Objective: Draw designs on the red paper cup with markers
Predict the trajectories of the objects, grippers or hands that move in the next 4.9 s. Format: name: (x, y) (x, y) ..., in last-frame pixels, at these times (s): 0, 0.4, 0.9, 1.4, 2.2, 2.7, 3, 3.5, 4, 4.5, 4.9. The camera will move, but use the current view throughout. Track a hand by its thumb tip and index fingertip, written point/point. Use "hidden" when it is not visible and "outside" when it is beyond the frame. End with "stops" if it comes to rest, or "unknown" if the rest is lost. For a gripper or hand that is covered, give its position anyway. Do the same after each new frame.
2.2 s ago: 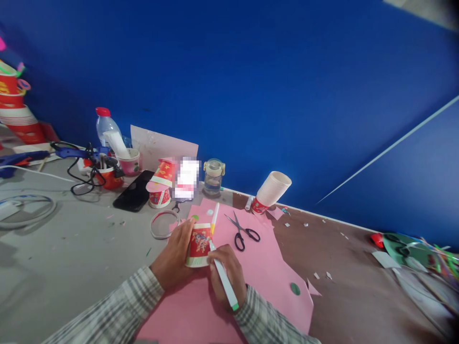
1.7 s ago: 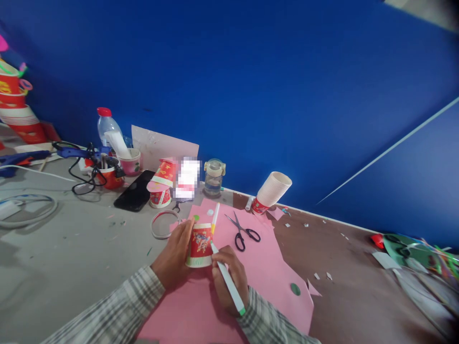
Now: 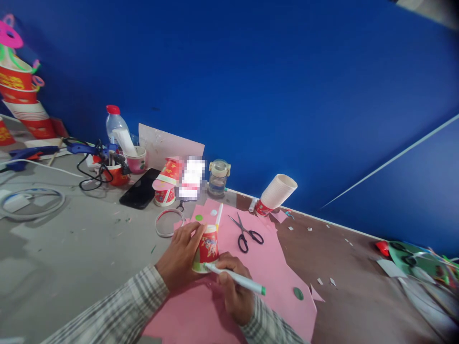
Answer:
white marker with green end: (235, 279) (231, 281) (234, 279) (239, 274) (247, 266) (232, 266) (228, 268) (220, 277) (239, 277) (234, 269) (231, 269)

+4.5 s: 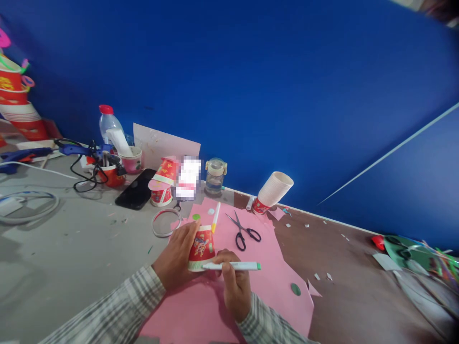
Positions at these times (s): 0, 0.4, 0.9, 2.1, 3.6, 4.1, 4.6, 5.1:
right hand: (227, 261)/(214, 263) (223, 262)/(211, 265) (225, 260)/(213, 263) (216, 269)/(207, 266) (211, 269)/(205, 273) (226, 256)/(217, 259) (220, 260)/(213, 265) (215, 262)/(211, 267)

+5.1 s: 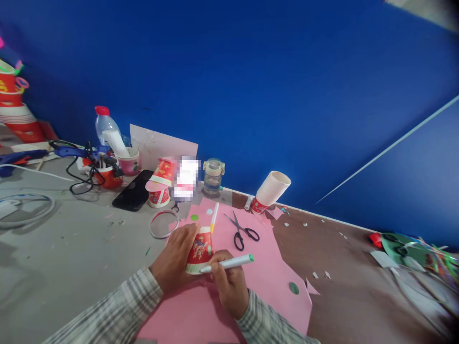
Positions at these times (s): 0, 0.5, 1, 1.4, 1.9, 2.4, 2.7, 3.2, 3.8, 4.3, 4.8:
white marker with green end: (227, 264) (230, 261) (234, 257) (230, 260) (231, 261) (238, 255) (235, 258) (237, 258) (232, 267) stops
left hand: (208, 275)/(200, 225) (208, 275)/(199, 225) (209, 274)/(199, 224) (208, 274)/(199, 224) (207, 276)/(198, 224) (208, 272)/(198, 224) (207, 276)/(198, 224) (207, 271)/(197, 223) (207, 277)/(198, 224) (205, 284)/(200, 226) (205, 283)/(198, 225)
right hand: (213, 262)/(209, 268) (221, 258)/(214, 266) (227, 252)/(218, 260) (223, 254)/(216, 263) (224, 257)/(216, 265) (235, 251)/(222, 250) (233, 253)/(219, 257) (229, 253)/(219, 250) (220, 262)/(214, 260) (221, 260)/(214, 260) (224, 259)/(216, 259)

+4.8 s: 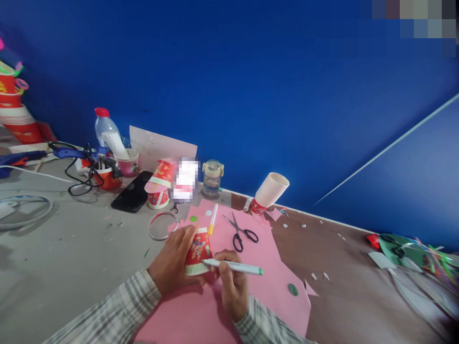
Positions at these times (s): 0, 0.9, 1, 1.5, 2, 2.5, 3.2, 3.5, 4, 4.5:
left hand: (204, 285)/(197, 226) (204, 268)/(196, 224) stops

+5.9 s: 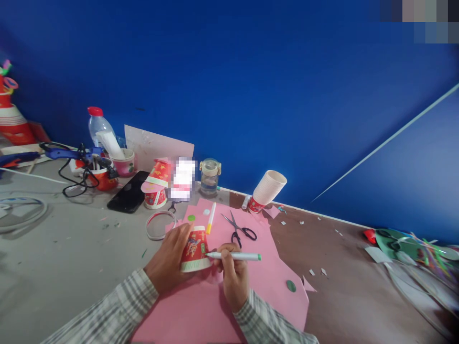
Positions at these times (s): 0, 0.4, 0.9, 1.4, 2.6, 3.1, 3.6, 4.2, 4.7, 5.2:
white marker with green end: (233, 256) (234, 258) (234, 258) (231, 261) (234, 257) (234, 257) (233, 261) (225, 263) (218, 276) (212, 281)
left hand: (203, 269)/(194, 224) (203, 268)/(194, 224) (203, 268)/(193, 223) (203, 269)/(194, 223) (202, 270)/(194, 224) (202, 270)/(194, 224) (202, 269)/(193, 223) (202, 266)/(187, 218) (202, 278)/(190, 223) (204, 270)/(192, 224)
right hand: (225, 249)/(218, 255) (225, 251)/(218, 258) (226, 253)/(217, 258) (222, 254)/(215, 260) (227, 249)/(220, 256) (227, 251)/(219, 258) (227, 252)/(219, 260) (214, 263)/(213, 243) (213, 264)/(204, 253) (205, 267)/(197, 259)

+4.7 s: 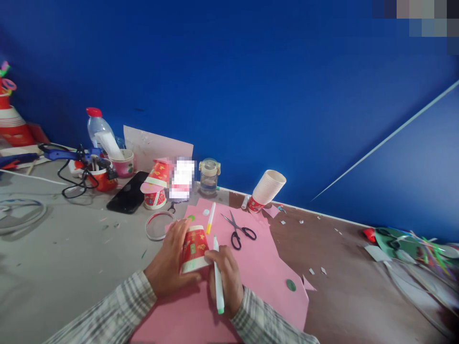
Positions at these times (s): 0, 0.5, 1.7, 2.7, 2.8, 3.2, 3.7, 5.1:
white marker with green end: (218, 275) (212, 280) (231, 264) (223, 273) (224, 272) (226, 270) (228, 266) (232, 259)
left hand: (202, 278)/(190, 223) (204, 270)/(192, 224) (205, 272)/(194, 226) (205, 289)/(197, 228) (205, 289)/(197, 228) (204, 289)/(198, 228) stops
right hand: (213, 263)/(204, 253) (205, 267)/(197, 258) (226, 257)/(212, 258) (213, 267)/(204, 271) (215, 265)/(205, 269) (217, 262)/(207, 270) (220, 259)/(209, 268) (228, 252)/(216, 263)

